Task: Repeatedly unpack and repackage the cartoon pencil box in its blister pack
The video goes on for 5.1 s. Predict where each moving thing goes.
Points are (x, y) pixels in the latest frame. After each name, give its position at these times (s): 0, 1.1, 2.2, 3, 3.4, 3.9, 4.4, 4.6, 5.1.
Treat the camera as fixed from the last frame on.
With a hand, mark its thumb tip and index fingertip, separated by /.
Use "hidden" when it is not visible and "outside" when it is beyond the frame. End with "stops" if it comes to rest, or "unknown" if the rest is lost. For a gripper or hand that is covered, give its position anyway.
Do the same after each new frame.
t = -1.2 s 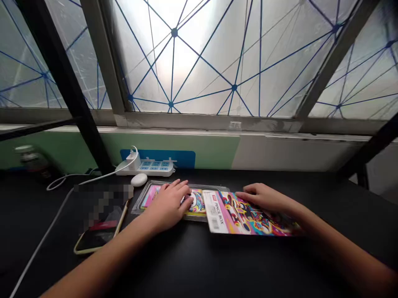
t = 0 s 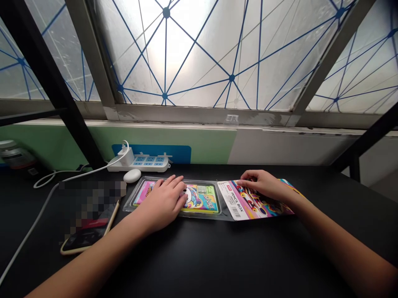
colorful printed backing card: (262, 199) (255, 204) (205, 205) (204, 195) (203, 201) (204, 214) (201, 215) (202, 217) (199, 199)
clear plastic blister tray: (177, 198) (196, 204) hidden hidden (202, 189) (202, 197) (198, 198) (200, 200) (199, 194)
green cartoon pencil box: (178, 198) (195, 203) hidden (204, 176) (202, 189) (200, 197) (198, 198) (199, 199) (199, 193)
left hand: (187, 195)/(187, 190) (162, 165)/(166, 166) (182, 186)/(180, 185) (185, 183)/(182, 183) (191, 203)/(189, 200) (194, 216)/(193, 188) (190, 214)/(192, 187) (189, 214)/(193, 187) (186, 208)/(196, 180)
right hand: (236, 183)/(241, 185) (233, 189)/(237, 190) (189, 191)/(191, 182) (220, 186)/(231, 183) (214, 197)/(215, 190) (211, 213)/(197, 202) (208, 220)/(201, 191) (214, 221)/(206, 187) (214, 211)/(210, 178)

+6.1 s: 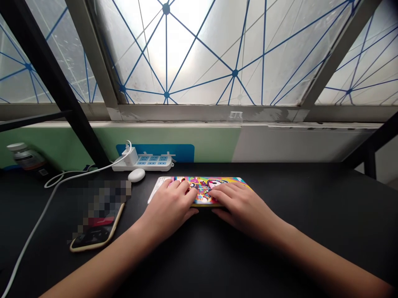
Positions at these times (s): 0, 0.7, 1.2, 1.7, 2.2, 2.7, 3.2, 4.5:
colorful printed backing card: (202, 190) (208, 194) (240, 191) (258, 190) (263, 192) (257, 178) (206, 223) (205, 224)
clear plastic blister tray: hidden hidden hidden (194, 194) (181, 194) (178, 190) (185, 187) (195, 186)
green cartoon pencil box: (204, 205) hidden hidden (197, 192) (189, 190) (187, 187) (193, 184) (195, 184)
left hand: (194, 207)/(193, 196) (203, 211)/(191, 179) unknown
right hand: (216, 205)/(210, 199) (218, 235)/(204, 198) (211, 223)/(207, 188) (232, 216)/(224, 184) (245, 198)/(218, 183) (265, 199)/(232, 174) (159, 264)/(157, 225) (179, 227)/(175, 227)

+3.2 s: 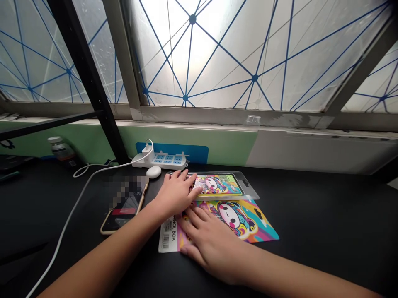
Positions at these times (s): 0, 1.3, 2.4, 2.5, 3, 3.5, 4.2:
green cartoon pencil box: (208, 185) (210, 185) (213, 184) (212, 184) (224, 233) (222, 234) (230, 242)
left hand: (201, 187)/(196, 174) (202, 187)/(197, 173) (200, 187)/(196, 166) (198, 186)/(194, 167) (192, 244)/(203, 229) (181, 251)/(178, 210) (180, 258)/(171, 202)
right hand: (179, 255)/(175, 219) (198, 223)/(193, 223) (230, 193)/(231, 177) (230, 191)/(231, 176) (272, 241)/(261, 237) (261, 267)/(251, 229) (273, 210)/(256, 208)

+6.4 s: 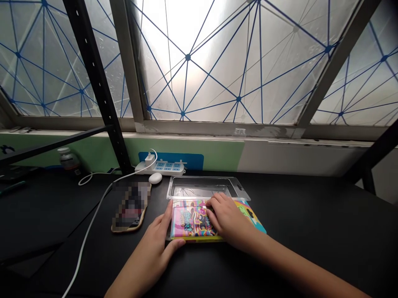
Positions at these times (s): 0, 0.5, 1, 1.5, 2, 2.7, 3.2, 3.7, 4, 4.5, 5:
colorful printed backing card: (246, 212) (246, 212) (246, 212) (246, 212) (246, 212) (246, 212) (246, 212) (218, 218) (221, 224) (224, 240) (255, 212)
clear plastic blister tray: (207, 188) (207, 188) (207, 188) (207, 188) (207, 188) (207, 188) (207, 188) (210, 187) (194, 185) (194, 185) (194, 196)
green cartoon pencil box: (210, 221) (208, 224) (212, 222) (213, 222) (212, 174) (208, 184) (207, 187) (207, 187) (192, 186) (192, 186) (194, 197)
left hand: (178, 235)/(173, 202) (171, 224)/(179, 209) (178, 233)/(174, 206) (176, 228)/(170, 202) (195, 179)/(182, 161) (191, 189)/(182, 174) (195, 189)/(188, 175) (221, 196)/(218, 185) (203, 197)/(202, 184) (202, 194)/(203, 184) (207, 199)/(208, 196)
right hand: (208, 208)/(207, 209) (215, 214)/(214, 212) (260, 268)/(248, 214) (251, 237)/(247, 209) (240, 188)/(237, 173) (234, 194)/(232, 180) (231, 199)/(228, 186) (221, 256)/(204, 215) (219, 236)/(213, 217) (221, 213)/(229, 213) (244, 191)/(249, 195)

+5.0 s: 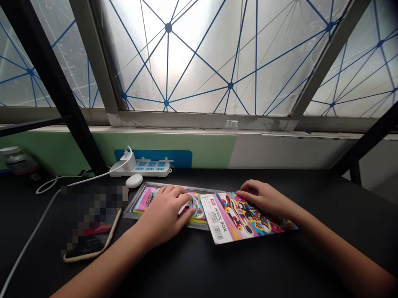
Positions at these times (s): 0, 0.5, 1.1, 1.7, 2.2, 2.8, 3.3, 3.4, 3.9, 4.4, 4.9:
colorful printed backing card: (249, 216) (259, 213) (269, 210) (272, 211) (265, 212) (261, 217) (241, 216) (225, 215) (207, 211) (209, 204) (207, 213)
clear plastic blister tray: (175, 206) (176, 207) (179, 207) (178, 207) (176, 208) (200, 215) (181, 216) (167, 216) (182, 210) (195, 205) (205, 201)
green cartoon pencil box: (177, 205) (178, 207) (178, 207) (177, 206) (177, 207) (196, 213) (180, 215) (170, 214) (190, 199) (209, 186) (205, 201)
left hand: (193, 207)/(194, 203) (194, 209)/(196, 197) (193, 209)/(196, 198) (195, 210)/(197, 196) (195, 209)/(196, 196) (188, 190)/(191, 187) (161, 174)/(177, 177) (159, 173)/(177, 177) (190, 203)/(188, 189) (189, 198)/(188, 190) (193, 217)/(189, 207)
right hand: (237, 193)/(241, 196) (237, 197)/(240, 199) (243, 192)/(248, 193) (240, 192)/(247, 194) (238, 190)/(245, 194) (234, 197)/(238, 199) (215, 205)/(214, 192) (200, 206)/(201, 192) (215, 198)/(215, 191) (225, 199)/(236, 193) (225, 214)/(215, 201)

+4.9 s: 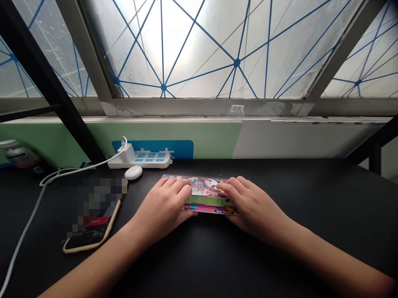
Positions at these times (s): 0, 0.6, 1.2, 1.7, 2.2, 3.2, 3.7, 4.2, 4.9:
colorful printed backing card: (207, 207) (205, 213) (206, 213) (205, 176) (209, 189) (205, 195) (232, 193) (263, 196) (272, 187)
clear plastic blister tray: (206, 193) (202, 196) (204, 195) (204, 190) (208, 199) hidden hidden (189, 197) (180, 188)
green cartoon pencil box: (206, 193) (202, 195) (204, 195) (204, 191) (208, 198) hidden hidden (190, 196) (184, 187)
left hand: (194, 209)/(189, 199) (190, 207)/(189, 182) (186, 210)/(190, 180) (198, 205)/(193, 168) (192, 203)/(194, 187) (198, 221)/(188, 179) (198, 221)/(189, 179) (199, 222)/(190, 179) (173, 187)/(172, 175)
right hand: (228, 206)/(217, 193) (218, 213)/(210, 192) (222, 210)/(216, 180) (222, 210)/(224, 177) (222, 201)/(219, 187) (220, 229)/(207, 195) (212, 227)/(204, 191) (218, 227)/(209, 191) (251, 193)/(220, 181)

